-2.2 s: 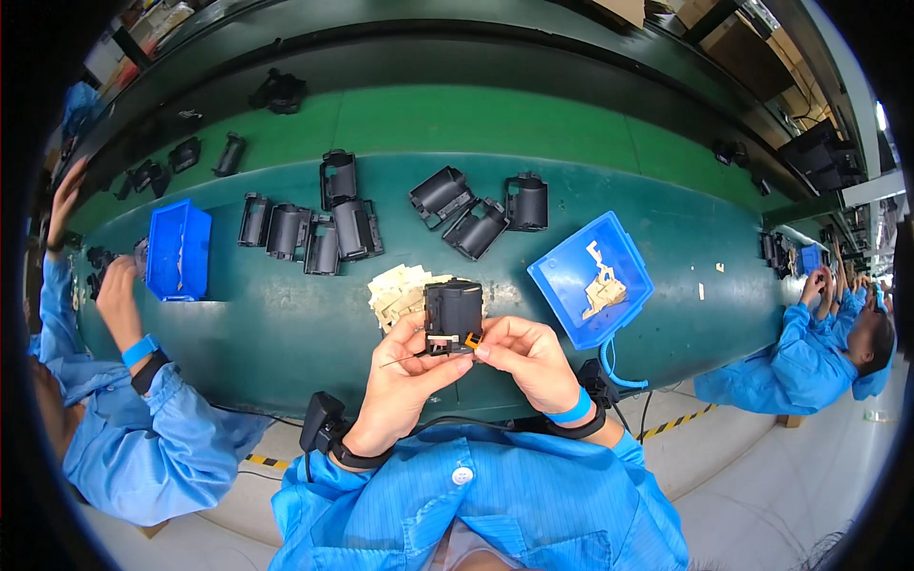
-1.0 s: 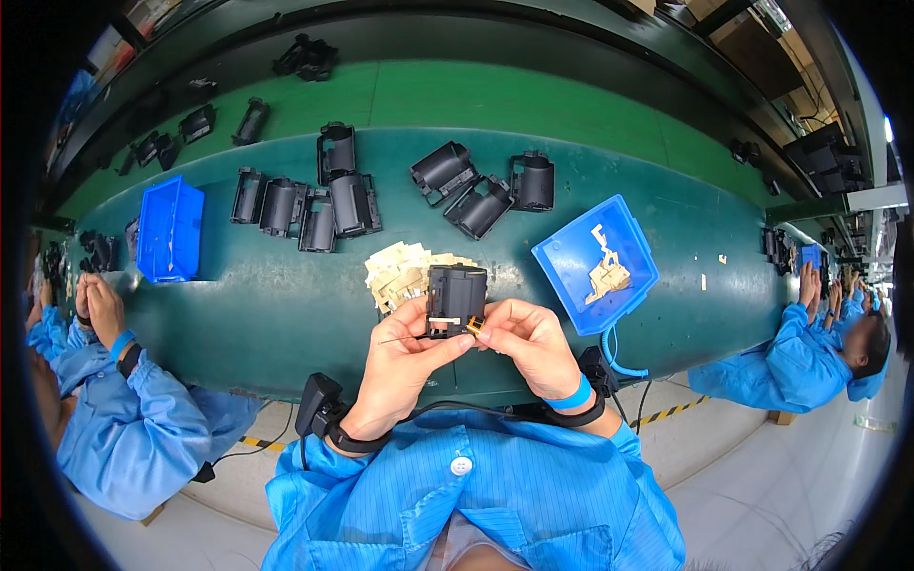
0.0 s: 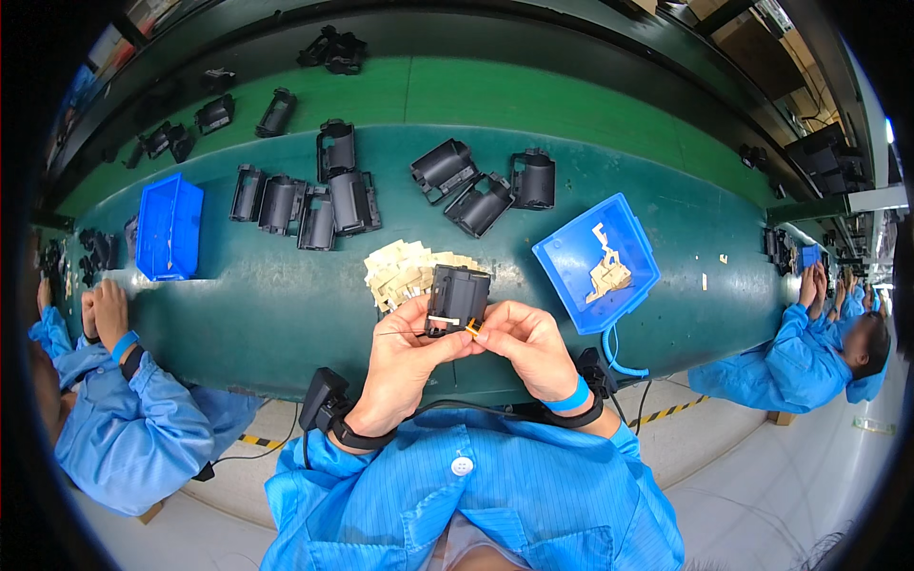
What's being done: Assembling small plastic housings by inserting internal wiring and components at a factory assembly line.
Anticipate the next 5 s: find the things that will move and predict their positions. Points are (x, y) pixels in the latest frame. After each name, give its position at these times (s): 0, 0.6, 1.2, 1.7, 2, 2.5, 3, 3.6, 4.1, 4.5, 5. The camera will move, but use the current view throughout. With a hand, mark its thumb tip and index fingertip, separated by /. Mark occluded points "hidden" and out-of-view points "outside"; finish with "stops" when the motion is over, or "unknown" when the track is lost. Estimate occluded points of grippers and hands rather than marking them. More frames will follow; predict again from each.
black plastic housing: (458, 298) (468, 310) (469, 316) (468, 316) (466, 317) (466, 318) (472, 337) (491, 310) (482, 331) (486, 335) (488, 326)
orange flex cable with wire: (471, 328) (458, 329) (459, 334) (457, 334) (457, 335) (457, 336) (457, 351) (498, 291) (492, 318) (487, 340) (490, 336)
left hand: (466, 336)/(460, 298) (470, 343)/(466, 305) (471, 353)/(470, 311) (470, 351)/(470, 313) (471, 351)/(469, 315) (470, 354)/(470, 318) (467, 370)/(476, 332) (493, 334)/(499, 308) (483, 348)/(490, 320) (477, 353)/(492, 336) (483, 354)/(493, 337)
right hand: (480, 334)/(481, 335) (492, 329)/(502, 319) (494, 330)/(500, 324) (492, 330)/(499, 324) (491, 330)/(497, 324) (490, 331)/(498, 326) (480, 343)/(488, 292) (522, 337)/(510, 303) (498, 338)/(502, 308) (516, 360)/(506, 348) (509, 362)/(510, 346)

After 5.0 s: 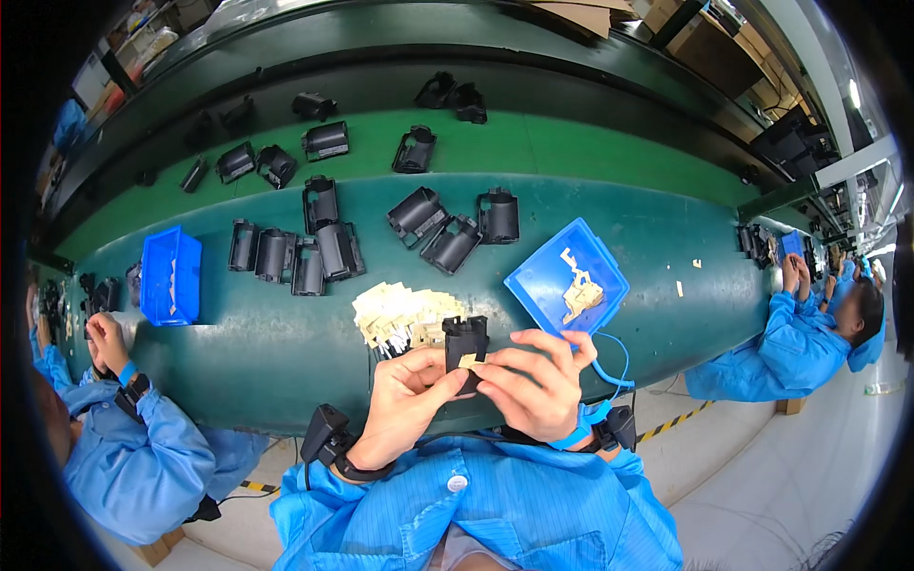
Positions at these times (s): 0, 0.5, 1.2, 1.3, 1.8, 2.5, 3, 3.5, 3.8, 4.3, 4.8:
black plastic housing: (466, 351) (460, 345) (473, 374) (473, 377) (470, 343) (465, 345) (466, 355) (464, 360) stops
orange flex cable with wire: (468, 360) (469, 362) (476, 382) (477, 382) (476, 364) (452, 367) (457, 355) (453, 362) (456, 362) stops
left hand: (464, 377)/(471, 361) (463, 377)/(464, 360) (461, 365)/(471, 374) (458, 365)/(470, 375) (449, 371)/(465, 367) (440, 370)/(434, 347) (433, 372)/(426, 359) (433, 380)/(420, 367) (435, 376)/(420, 369) (450, 376)/(434, 366) (441, 366)/(432, 351)
right hand: (487, 381)/(485, 367) (488, 367)/(488, 354) (500, 396)/(502, 393) (526, 387)/(535, 389) (474, 403)/(473, 337) (469, 388)/(473, 337) (476, 391)/(473, 346) (476, 396)/(474, 352) (478, 397)/(478, 350) (482, 398)/(486, 354) (479, 400)/(479, 357)

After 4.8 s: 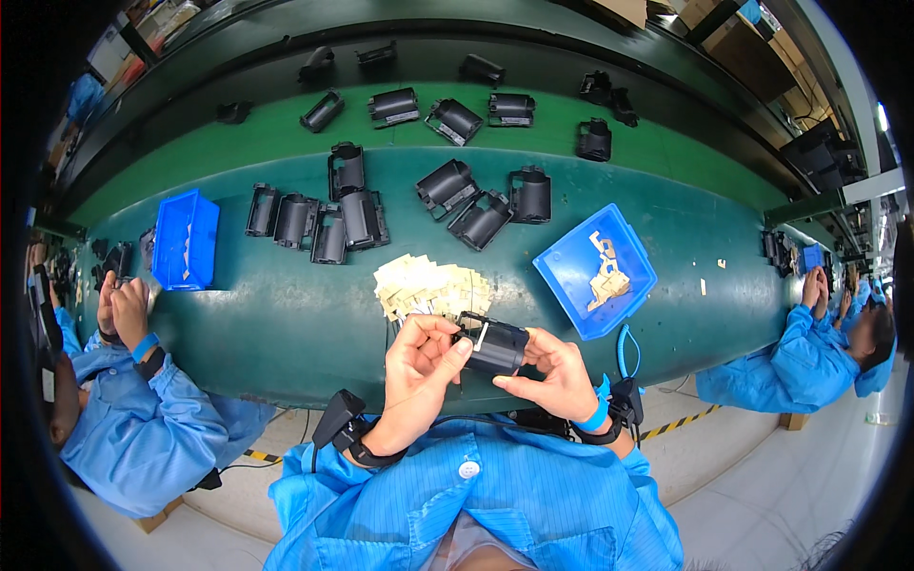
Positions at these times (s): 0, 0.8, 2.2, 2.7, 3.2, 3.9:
black plastic housing: (491, 344) (486, 333) (472, 288) (466, 284) (458, 283) (394, 101)
orange flex cable with wire: (481, 335) (484, 315) (470, 281) (473, 278) (469, 281) hidden
left hand: (464, 344)/(455, 328) (464, 334)/(462, 316) (442, 299)/(451, 291) (450, 304)/(451, 292) (444, 306)/(445, 291) (383, 115)/(380, 106)
right hand: (498, 382)/(501, 338) (503, 365)/(498, 333) (488, 324)/(500, 271) (491, 323)/(497, 278) (486, 331)/(498, 276) (501, 321)/(522, 256)

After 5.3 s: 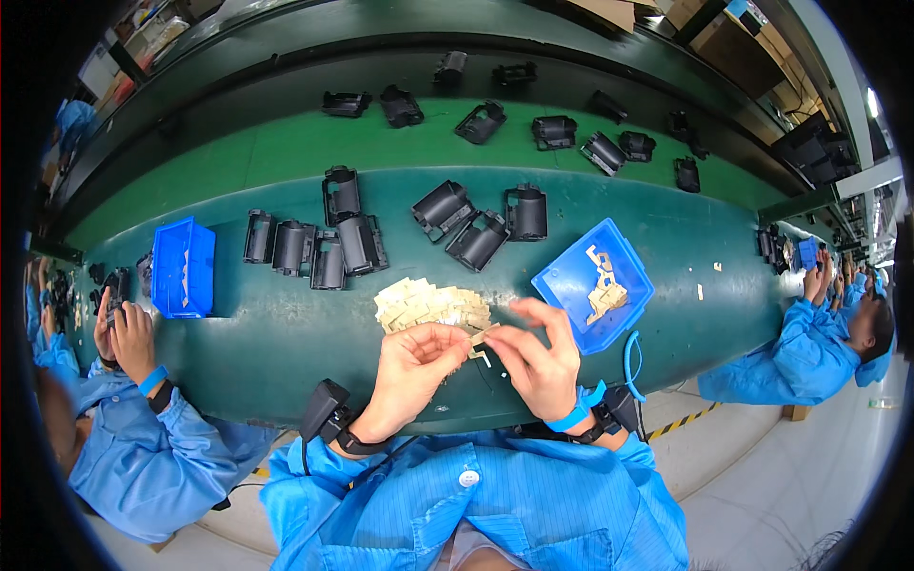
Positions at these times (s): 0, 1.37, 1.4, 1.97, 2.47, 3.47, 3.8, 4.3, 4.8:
black plastic housing: (477, 240) (477, 240) (477, 240) (477, 257) (473, 327) (465, 326) stops
orange flex cable with wire: (478, 344) (491, 350) (496, 350) (546, 373) (510, 353) (485, 351) stops
left hand: (466, 347)/(467, 338) (484, 387)/(489, 376) (489, 381)/(493, 371) (477, 280)/(481, 274) (444, 285)/(482, 313) (468, 368)/(443, 310) stops
right hand: (498, 336)/(501, 325) (502, 366)/(499, 362) (506, 363)/(503, 359) (546, 369)/(549, 360) (502, 368)/(496, 368) (490, 362)/(496, 361) stops

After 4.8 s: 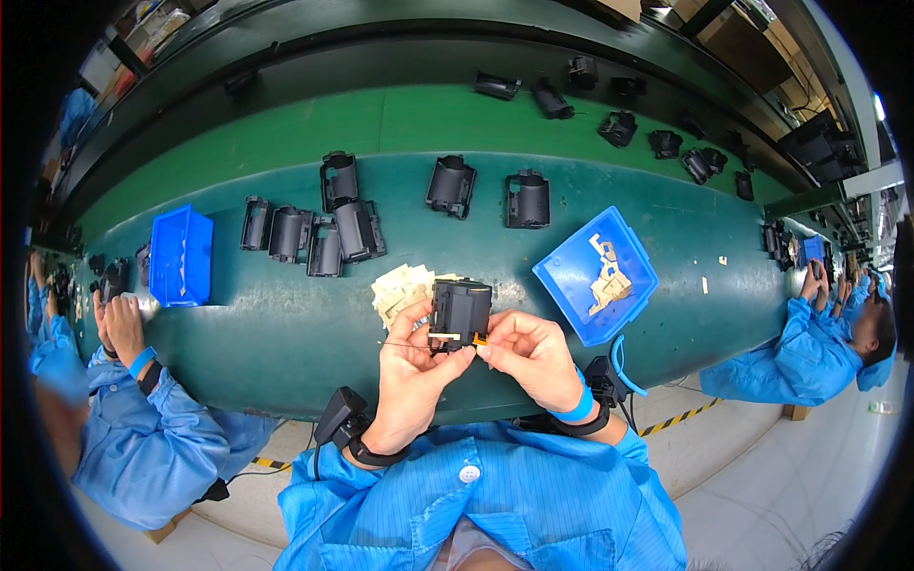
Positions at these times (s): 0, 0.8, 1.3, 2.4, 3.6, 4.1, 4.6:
orange flex cable with wire: (477, 340) (453, 340) (456, 343) (457, 345) (451, 305) (460, 318) (470, 332)
left hand: (469, 353)/(440, 300) (470, 355)/(449, 302) (474, 358)/(452, 306) (475, 361)/(457, 310) (468, 351)/(455, 301) (467, 346)/(473, 323) (461, 343)/(468, 323)
right hand: (483, 351)/(489, 348) (488, 342)/(501, 328) (495, 334)/(499, 329) unknown

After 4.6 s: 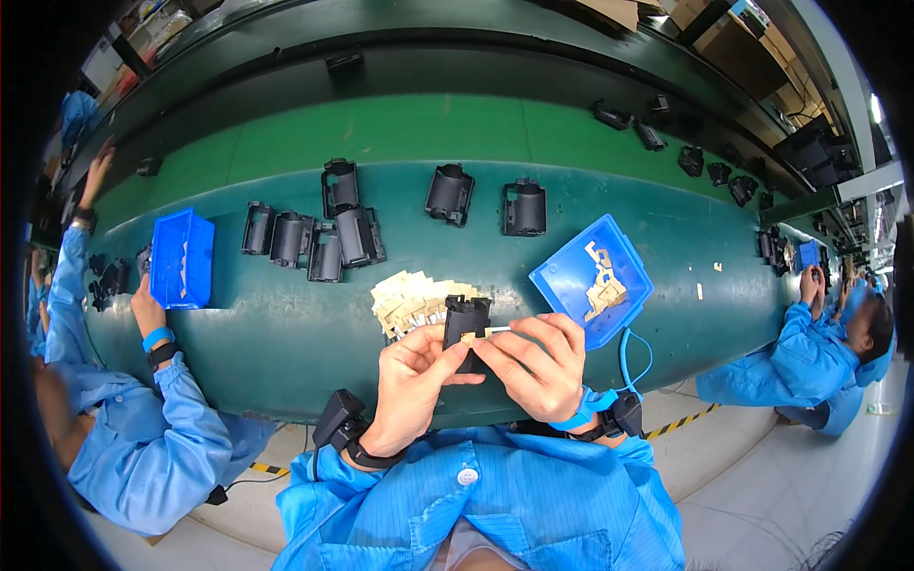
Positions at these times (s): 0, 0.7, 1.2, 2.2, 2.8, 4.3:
left hand: (461, 348)/(468, 328) (466, 351)/(471, 331) (462, 351)/(467, 331) (462, 356)/(473, 352) (462, 351)/(449, 325) (455, 345)/(440, 324)
right hand: (495, 361)/(486, 346) (490, 346)/(493, 335) (491, 344)/(492, 337) (509, 377)/(518, 303) (477, 374)/(486, 316) (486, 381)/(489, 323)

